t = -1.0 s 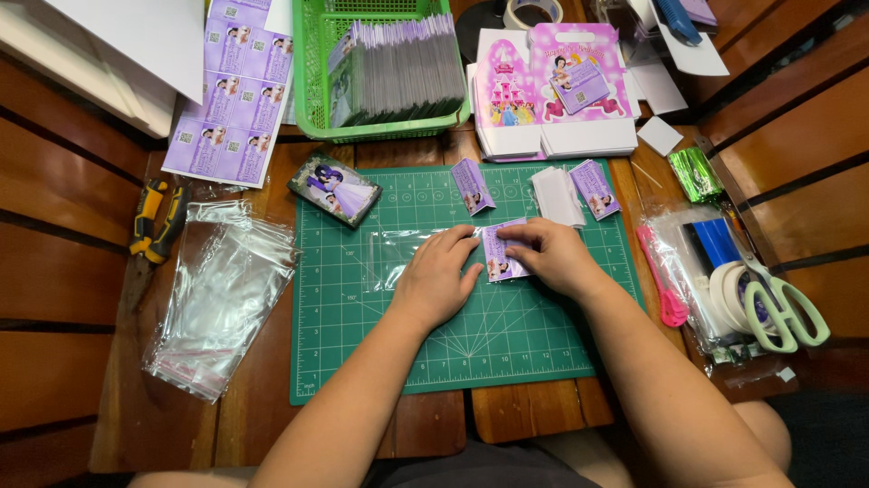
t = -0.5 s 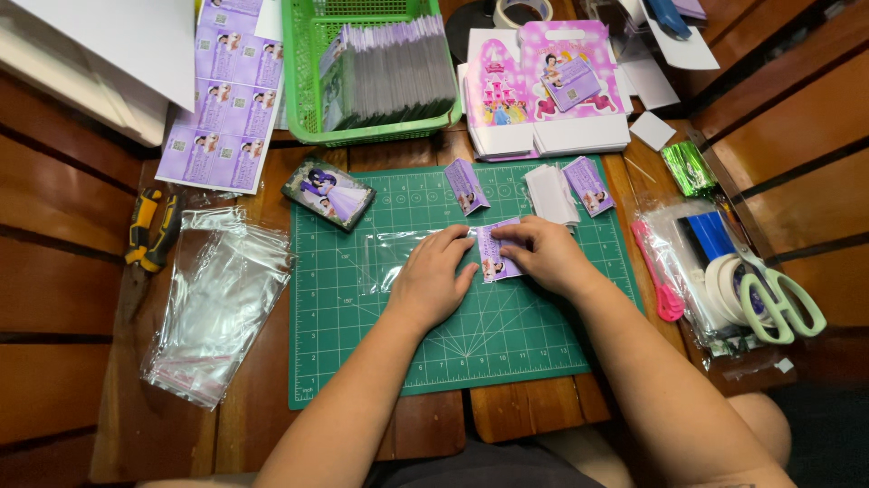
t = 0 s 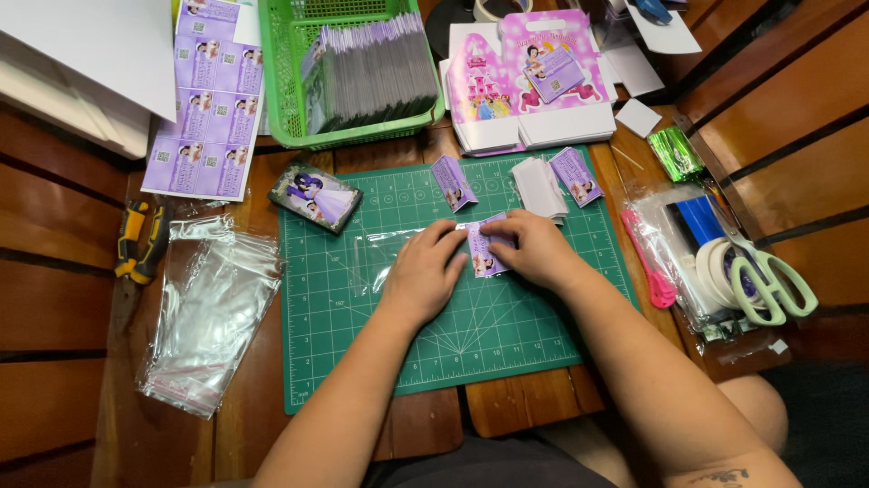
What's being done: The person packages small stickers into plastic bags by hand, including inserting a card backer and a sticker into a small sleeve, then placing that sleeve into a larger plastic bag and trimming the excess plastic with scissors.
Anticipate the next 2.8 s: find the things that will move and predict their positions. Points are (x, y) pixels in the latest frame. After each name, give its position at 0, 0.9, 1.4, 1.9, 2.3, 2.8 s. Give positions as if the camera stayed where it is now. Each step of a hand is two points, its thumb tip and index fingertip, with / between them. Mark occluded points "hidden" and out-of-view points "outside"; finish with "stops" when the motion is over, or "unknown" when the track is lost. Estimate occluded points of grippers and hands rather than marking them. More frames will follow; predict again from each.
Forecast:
purple printed sticker label: (489, 247) (484, 230) (468, 243) (465, 243) (471, 242) (475, 243)
clear plastic sleeve: (391, 258) (402, 243) (369, 267) stops
white sticker backing paper: hidden hidden hidden (478, 237) (540, 177) (536, 190)
left hand: (464, 257)/(465, 233) (405, 258)/(408, 254) (442, 247)/(446, 234) (466, 268)/(460, 228) (464, 267)/(458, 228) (463, 243)/(461, 230)
right hand: (491, 248)/(483, 232) (504, 237)/(505, 229) (479, 244)/(481, 216) (486, 245)/(485, 239) (556, 185)/(565, 176) (551, 200)/(555, 192)

